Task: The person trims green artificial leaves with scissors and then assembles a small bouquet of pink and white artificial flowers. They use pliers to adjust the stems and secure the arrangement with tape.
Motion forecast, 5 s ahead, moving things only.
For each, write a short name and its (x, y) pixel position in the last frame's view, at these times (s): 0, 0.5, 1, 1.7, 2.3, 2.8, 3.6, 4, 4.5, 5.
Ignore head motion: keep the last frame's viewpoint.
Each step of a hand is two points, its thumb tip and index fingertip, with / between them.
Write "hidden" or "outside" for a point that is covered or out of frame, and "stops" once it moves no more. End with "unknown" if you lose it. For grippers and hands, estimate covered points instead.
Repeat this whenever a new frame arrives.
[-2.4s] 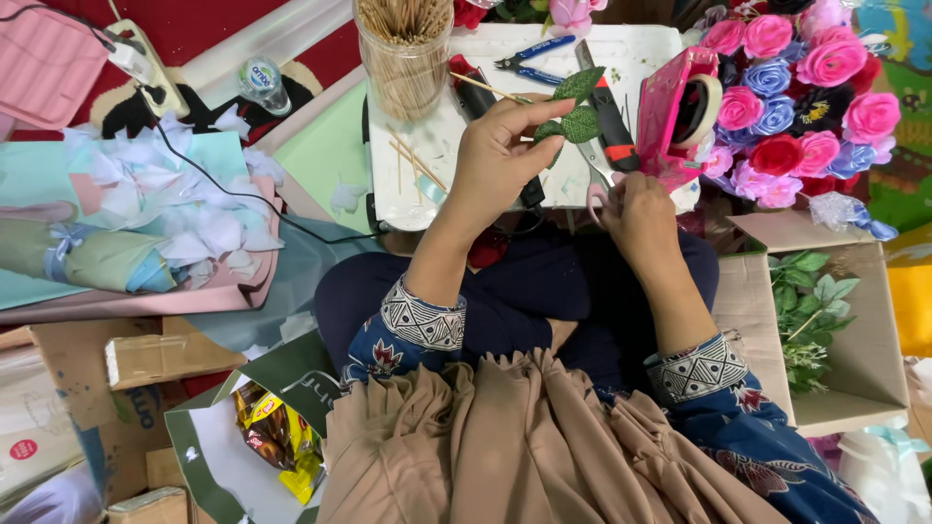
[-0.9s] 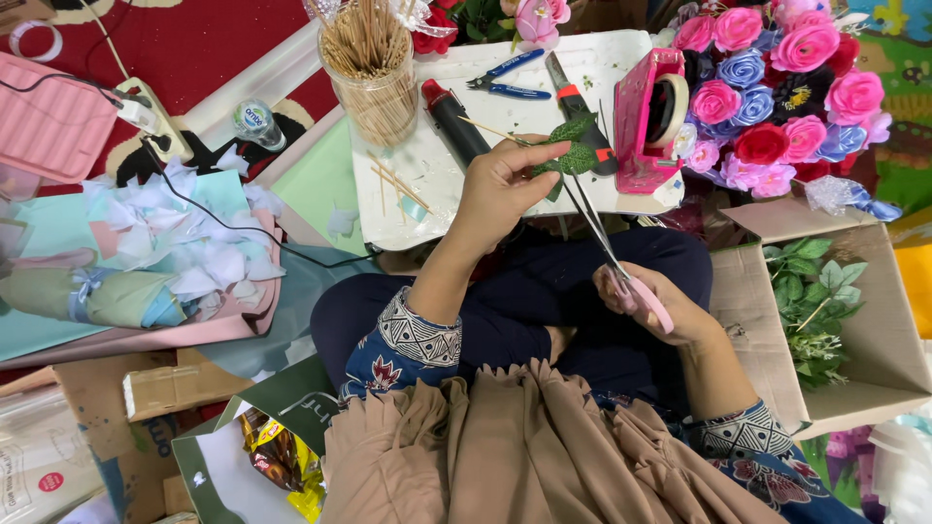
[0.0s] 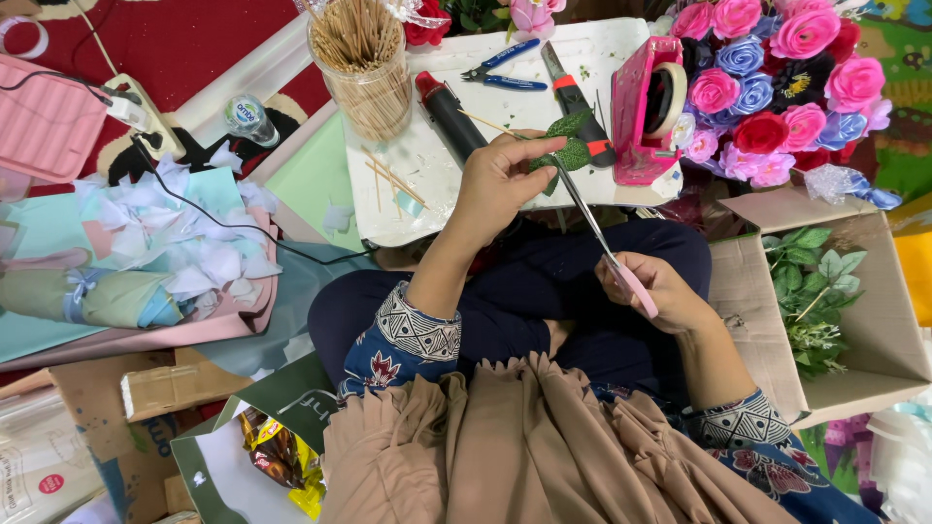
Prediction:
pink-handled scissors: (609, 256) (606, 256) (608, 255) (612, 257) (632, 264) stops
green leaf sprig on a wooden skewer: (555, 147) (554, 149) (555, 147) (560, 148) (521, 146) (545, 178) (556, 184) stops
left hand: (551, 172)/(558, 139) (552, 175)/(558, 142) (557, 171)/(561, 137) (562, 171)/(564, 137) (542, 154)/(543, 132) (561, 193)/(581, 163) (568, 206)/(594, 176) (570, 205)/(594, 176) (567, 212)/(596, 184) (563, 204)/(591, 173)
right hand: (628, 297)/(606, 283) (621, 299)/(606, 286) (625, 296)/(600, 282) (627, 296)/(604, 284) (659, 313)/(625, 294) (671, 323)/(637, 301) (666, 310)/(639, 298) (665, 308)/(639, 300) (672, 306)/(649, 297) (666, 302)/(644, 292)

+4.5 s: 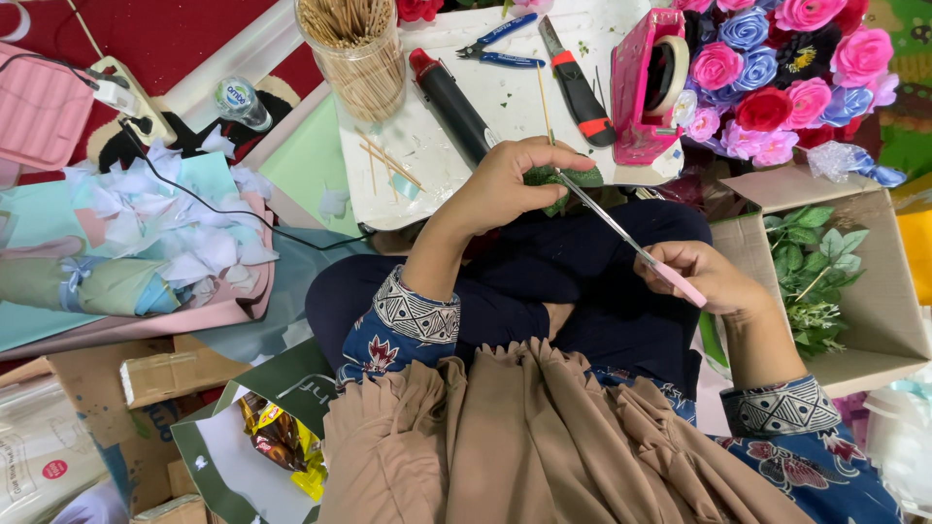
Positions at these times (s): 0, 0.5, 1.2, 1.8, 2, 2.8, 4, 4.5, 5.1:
pink-handled scissors: (641, 252) (637, 247) (557, 175) (559, 159) (544, 154) (539, 138) stops
green leaf sprig on a wooden skewer: (555, 172) (552, 167) (521, 115) (532, 92) (536, 88) (735, 123) hidden hidden hidden
green leaf sprig on a long wooden skewer: hidden hidden hidden hidden hidden hidden hidden (845, 225) (855, 276)
left hand: (565, 195)/(593, 166) (560, 187)/(589, 155) (518, 112)/(523, 83) (527, 115)/(522, 64) (553, 138)/(523, 59) (646, 221)/(602, 105) (756, 315)/(775, 310) (754, 311)/(770, 305) (877, 270)/(861, 271)
right hand: (671, 290)/(648, 281) (665, 286)/(643, 275) (545, 201)/(582, 189) (549, 184)/(581, 184) (541, 169)/(566, 164) (758, 117)/(752, 120) (877, 262)/outside (847, 219)/(852, 228) (845, 284)/(866, 295)

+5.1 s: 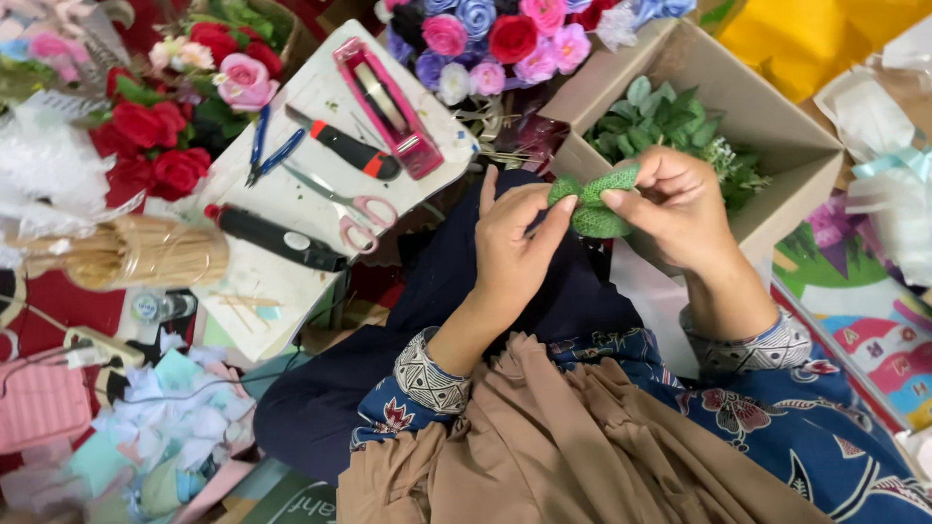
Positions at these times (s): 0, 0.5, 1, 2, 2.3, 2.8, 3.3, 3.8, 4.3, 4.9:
pink-handled scissors: (339, 201) (339, 201) (339, 201) (400, 293) (419, 299) (425, 289) (441, 273) (449, 265) (451, 265) (431, 290)
green leaf sprig on a long wooden skewer: (590, 201) (427, 198) (205, 289) (233, 307) (262, 302) (283, 296) (293, 296) (296, 295) (299, 295) (276, 255)
left hand: (575, 202)/(571, 207) (424, 283)/(353, 246) (222, 296)/(197, 285) (246, 308)/(227, 284) (279, 306)/(259, 275) (298, 302)/(293, 279) (309, 305)/(302, 282) (311, 302)/(306, 279) (314, 302)/(310, 278) (296, 272)/(260, 240)
right hand: (607, 201)/(631, 199) (449, 198)/(451, 191) (339, 251)/(343, 240) (424, 338)/(423, 312) (456, 345)/(446, 313) (451, 324)/(451, 299) (464, 300)/(468, 280) (467, 285)/(479, 277) (470, 288)/(484, 276) (458, 335)/(454, 312)

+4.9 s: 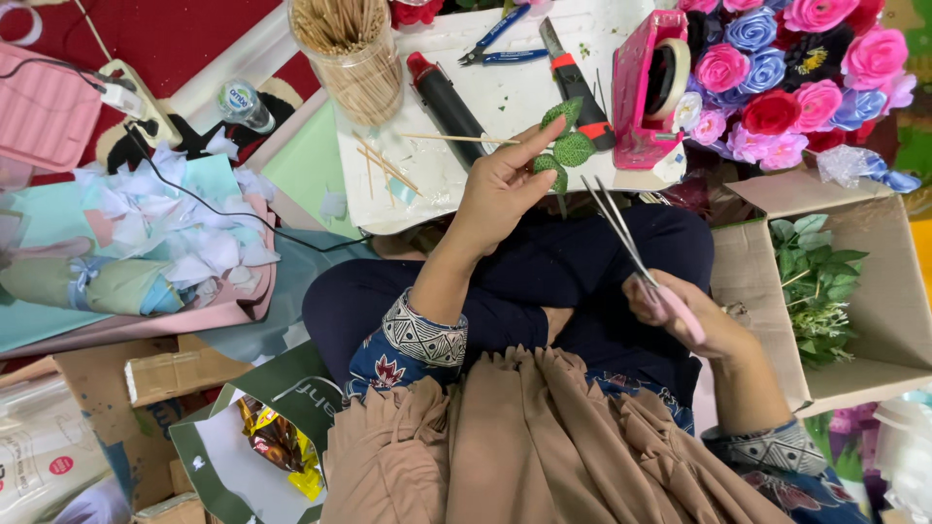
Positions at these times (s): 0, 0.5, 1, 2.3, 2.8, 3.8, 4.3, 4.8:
pink-handled scissors: (642, 271) (634, 270) (634, 268) (632, 266) (634, 265) (616, 217) (525, 122) (536, 141)
green leaf sprig on a long wooden skewer: (553, 146) (574, 159) (575, 159) (577, 161) (577, 160) (551, 138) (538, 127) (578, 156)
left hand: (553, 174)/(557, 121) (571, 182)/(573, 133) (576, 182)/(577, 134) (579, 186)/(583, 138) (580, 183)/(583, 133) (549, 154)/(549, 114) (537, 140)/(535, 98) (586, 180)/(592, 132)
right hand: (666, 328)/(639, 303) (660, 324)/(632, 298) (657, 313)/(634, 294) (644, 308)/(642, 297) (644, 307)/(641, 296) (628, 257)/(629, 251) (540, 168)/(562, 142) (587, 167)/(577, 164)

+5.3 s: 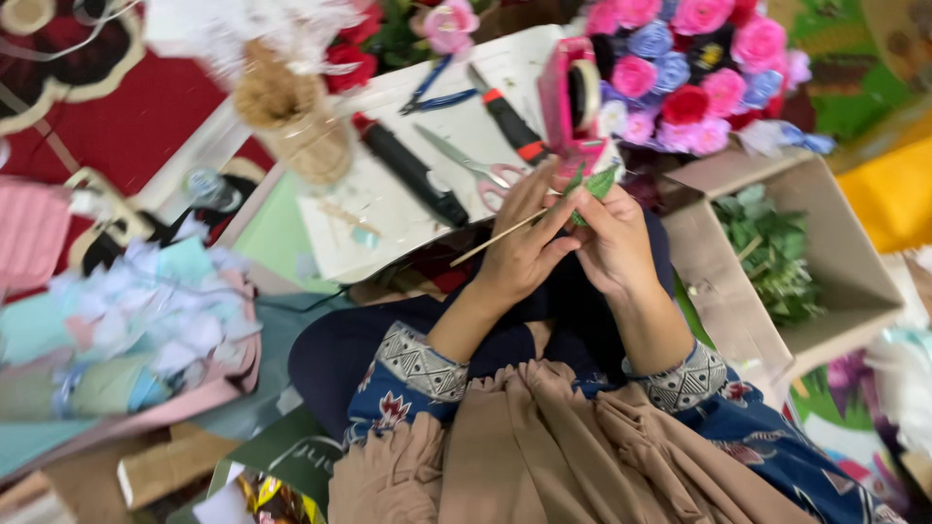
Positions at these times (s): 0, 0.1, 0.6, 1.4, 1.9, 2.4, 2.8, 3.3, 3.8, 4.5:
pink-handled scissors: (478, 169) (478, 169) (478, 169) (478, 169) (478, 169) (478, 169) (478, 169) (478, 169) (478, 169) (544, 247)
green leaf sprig on a long wooden skewer: (580, 194) (628, 185) outside hidden hidden hidden hidden hidden hidden hidden
green leaf sprig on a short wooden skewer: hidden hidden hidden hidden (778, 240) (842, 238) (769, 219) (525, 193) (421, 177) (430, 171)
left hand: (582, 242)/(583, 190) (601, 255)/(609, 212) (610, 270)/(617, 247) (641, 286)/(660, 289) (637, 287)/(659, 289) (653, 288)/(675, 288) (726, 290)/(731, 227) (516, 201)/(513, 183) (427, 182)/(420, 167) (438, 187)/(424, 157)
right hand: (573, 188)/(567, 185) (626, 178)/(617, 170) outside (793, 212)/(820, 187) (781, 241)/(791, 249) (860, 237)/(869, 242) (779, 226)/(799, 217) (530, 201)/(538, 199) (487, 208)/(491, 183) (567, 295)/(559, 269)

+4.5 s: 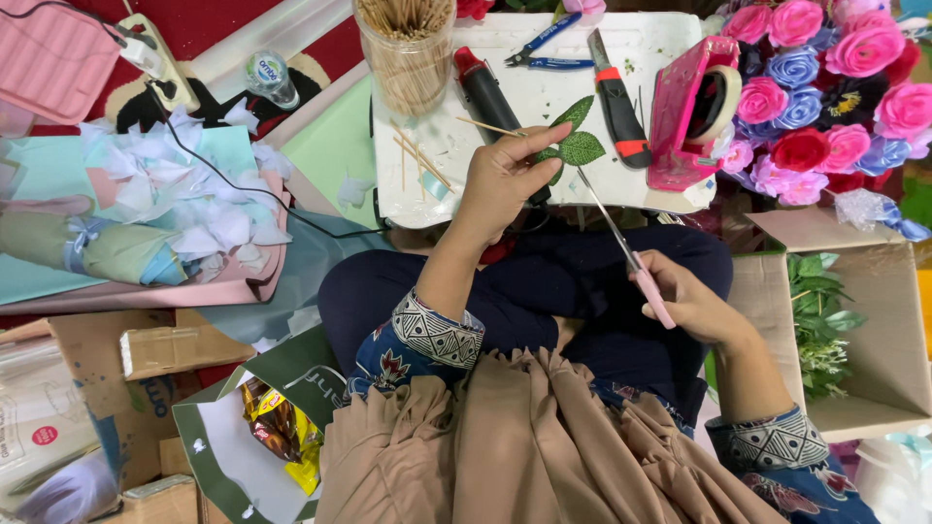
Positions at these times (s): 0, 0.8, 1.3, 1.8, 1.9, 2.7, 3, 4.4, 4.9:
pink-handled scissors: (629, 255) (634, 266) (632, 266) (643, 271) (659, 270) (673, 279) (670, 278) (633, 209) (573, 136)
green leaf sprig on a short wooden skewer: (561, 143) (583, 159) (586, 158) (564, 151) (557, 153) (586, 201) (586, 201) (567, 161) (591, 163)
left hand: (562, 162)/(560, 125) (586, 181)/(586, 141) (585, 183)/(584, 141) (574, 159)/(570, 132) (573, 159)/(570, 136) (586, 217)/(620, 197) (588, 214)/(620, 194) (579, 171)/(591, 147) (595, 172)/(604, 140)
right hand: (638, 311)/(635, 281) (650, 308)/(628, 293) (645, 306)/(624, 295) (661, 311)/(627, 297) (682, 321)/(644, 296) (711, 321)/(665, 304) (694, 319)/(671, 306) (642, 254)/(655, 235) (585, 191)/(604, 164)

